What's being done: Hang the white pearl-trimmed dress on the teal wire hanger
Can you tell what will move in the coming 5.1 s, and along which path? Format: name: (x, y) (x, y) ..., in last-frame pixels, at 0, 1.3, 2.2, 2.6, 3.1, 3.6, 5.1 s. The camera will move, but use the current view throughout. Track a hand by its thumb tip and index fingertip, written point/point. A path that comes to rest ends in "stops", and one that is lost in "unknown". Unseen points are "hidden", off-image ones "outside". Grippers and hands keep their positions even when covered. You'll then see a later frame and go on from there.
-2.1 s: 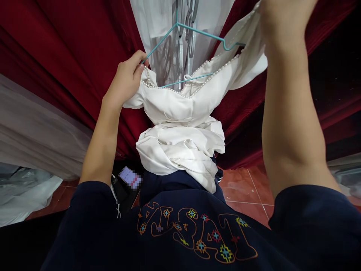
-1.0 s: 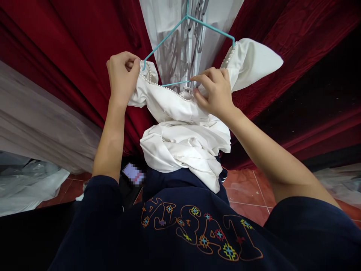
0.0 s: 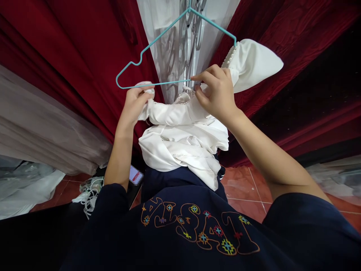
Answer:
white pearl-trimmed dress: (184, 126) (185, 136) (183, 129) (183, 129) (184, 132) (184, 132) (183, 124)
teal wire hanger: (186, 47) (180, 50) (198, 47) (198, 47) (200, 49) (203, 46) (189, 44)
left hand: (149, 92)/(155, 90) (148, 77)/(163, 85) (122, 79)/(122, 58) (120, 83)/(129, 70) (138, 50)/(142, 24) (157, 65)/(168, 56) (145, 67)/(160, 60)
right hand: (195, 87)/(189, 81) (237, 82)/(225, 78) (215, 79)/(213, 80) (214, 80)/(212, 81) (211, 80)/(209, 82) (213, 78)/(210, 80) (216, 62)/(215, 41)

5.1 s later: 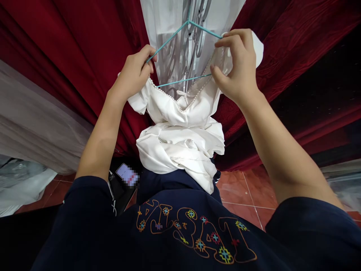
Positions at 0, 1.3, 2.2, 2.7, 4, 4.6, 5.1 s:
left hand: (147, 70)/(162, 64) (145, 65)/(156, 62) (146, 69)/(158, 63) (149, 72)/(159, 65) (116, 81)/(115, 84) (155, 80)/(144, 71) (117, 82)/(127, 85)
right hand: (215, 70)/(215, 50) (277, 43)/(277, 64) (242, 54)/(233, 50) (221, 54)/(212, 52) (194, 94)/(183, 88) (189, 96)/(181, 89) (190, 94)/(182, 88)

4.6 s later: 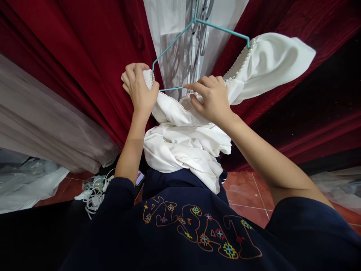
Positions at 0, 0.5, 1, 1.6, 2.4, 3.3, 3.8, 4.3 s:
white pearl-trimmed dress: (187, 128) (187, 126) (190, 129) (187, 125) (188, 136) (186, 132) (187, 135) (186, 136)
teal wire hanger: (197, 55) (197, 54) (196, 54) (189, 52) (192, 54) (205, 52) stops
left hand: (159, 80)/(148, 72) (123, 84)/(133, 87) (156, 97)/(162, 92) (150, 94)/(162, 85) (150, 94)/(163, 83) (139, 78)/(142, 70) (148, 63)/(151, 62) (154, 69)/(168, 64)
right hand: (193, 95)/(185, 88) (194, 92)/(186, 87) (194, 93)/(186, 87) (256, 53)/(249, 49) (208, 87)/(204, 76) (219, 84)/(213, 81) (215, 86)/(210, 85) (222, 88)/(220, 75)

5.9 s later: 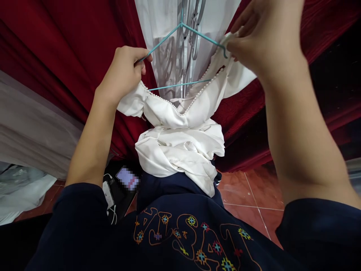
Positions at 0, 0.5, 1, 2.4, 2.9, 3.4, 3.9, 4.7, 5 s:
left hand: (140, 69)/(157, 66) (140, 69)/(156, 66) (147, 67)/(153, 64) (150, 71)/(154, 67) (143, 68)/(154, 65) (142, 68)/(155, 59) (141, 77)/(157, 58) (134, 107)/(136, 108) (152, 100)/(161, 94)
right hand: (233, 49)/(226, 45) (230, 60)/(231, 60) (231, 57)/(231, 61) (240, 51)/(238, 52) (218, 68)/(218, 56) (233, 62)/(230, 54) (191, 89)/(184, 85) (191, 89)/(182, 91) (192, 91)/(183, 91)

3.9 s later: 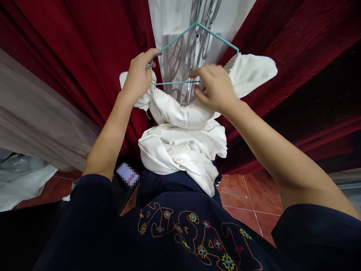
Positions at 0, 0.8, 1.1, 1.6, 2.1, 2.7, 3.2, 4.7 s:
white pearl-trimmed dress: (184, 129) (186, 129) (185, 131) (185, 130) (185, 132) (185, 140) (186, 133) (185, 135)
teal wire hanger: (196, 54) (201, 56) (199, 56) (192, 57) (191, 56) (198, 55) (206, 56) (200, 53)
left hand: (150, 72)/(168, 55) (140, 103)/(142, 104) (160, 96)/(169, 91) (155, 89)/(165, 86) (156, 90)/(165, 88) (156, 97)/(161, 94) (135, 91)/(134, 90) (152, 72)/(154, 79)
right hand: (199, 88)/(192, 84) (200, 88)/(190, 90) (200, 90)/(191, 89) (237, 69)/(236, 62) (250, 96)/(243, 91) (212, 85)/(208, 85) (222, 84)/(220, 83) (246, 85)/(248, 72)

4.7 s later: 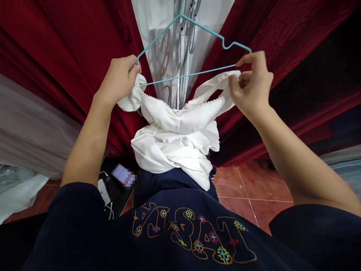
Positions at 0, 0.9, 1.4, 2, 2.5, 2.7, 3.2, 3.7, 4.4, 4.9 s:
white pearl-trimmed dress: (178, 132) (178, 124) (179, 124) (180, 126) (178, 126) (179, 126) (177, 131) (178, 138) (178, 133) (179, 135)
teal wire hanger: (186, 47) (181, 48) (184, 51) (186, 50) (179, 49) (177, 48) (175, 49) (184, 52) (193, 50) (193, 51)
left hand: (139, 70)/(141, 76) (135, 66)/(138, 73) (116, 63)/(115, 64) (140, 105)/(142, 103) (144, 86)/(147, 86) (145, 87)/(146, 87) (140, 90)/(148, 90) (143, 90)/(148, 86) (125, 67)/(125, 68) (128, 77)/(130, 76)
right hand: (233, 79)/(234, 66) (227, 33)/(218, 29) (192, 85)/(182, 83) (196, 84)/(186, 85) (214, 64)/(221, 49) (218, 59)/(217, 51) (237, 90)/(230, 88) (200, 81)/(195, 80) (211, 82)/(205, 81) (209, 82)/(203, 82)

